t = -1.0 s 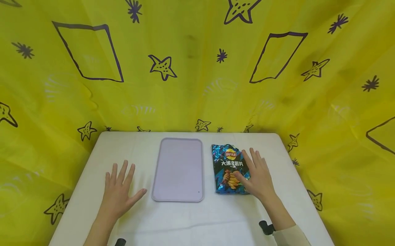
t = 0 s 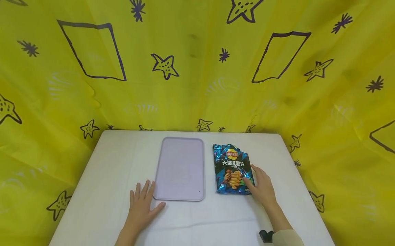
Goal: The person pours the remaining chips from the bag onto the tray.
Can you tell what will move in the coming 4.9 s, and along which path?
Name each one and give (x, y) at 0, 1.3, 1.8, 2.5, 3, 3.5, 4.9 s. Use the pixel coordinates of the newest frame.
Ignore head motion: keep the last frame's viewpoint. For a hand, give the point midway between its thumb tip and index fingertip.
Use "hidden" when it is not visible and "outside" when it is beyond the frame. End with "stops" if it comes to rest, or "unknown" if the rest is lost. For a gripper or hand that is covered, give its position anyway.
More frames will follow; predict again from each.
blue potato chip bag: (233, 169) (233, 170) (233, 168) (227, 165) (222, 162) (217, 157) (195, 156)
right hand: (251, 171) (255, 171) (255, 166) (251, 161) (245, 157) (237, 153) (208, 144)

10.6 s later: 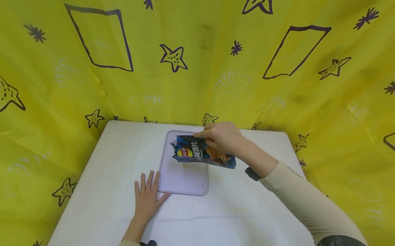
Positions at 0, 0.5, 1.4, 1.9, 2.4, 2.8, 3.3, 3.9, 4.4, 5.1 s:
blue potato chip bag: (203, 151) (204, 153) (208, 154) (207, 153) (209, 153) (210, 152) (213, 152) (217, 154) stops
right hand: (203, 138) (203, 139) (206, 139) (205, 139) (208, 138) stops

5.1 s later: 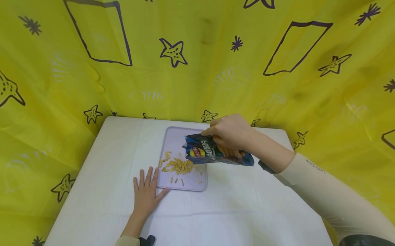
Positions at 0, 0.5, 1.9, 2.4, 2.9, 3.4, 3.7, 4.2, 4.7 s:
blue potato chip bag: (217, 150) (215, 149) (213, 149) (211, 149) (214, 154) (228, 160) (236, 158) (234, 163) (235, 164)
right hand: (210, 135) (209, 134) (207, 135) (207, 135) (226, 135) (253, 150) (260, 157) (257, 165) (252, 159)

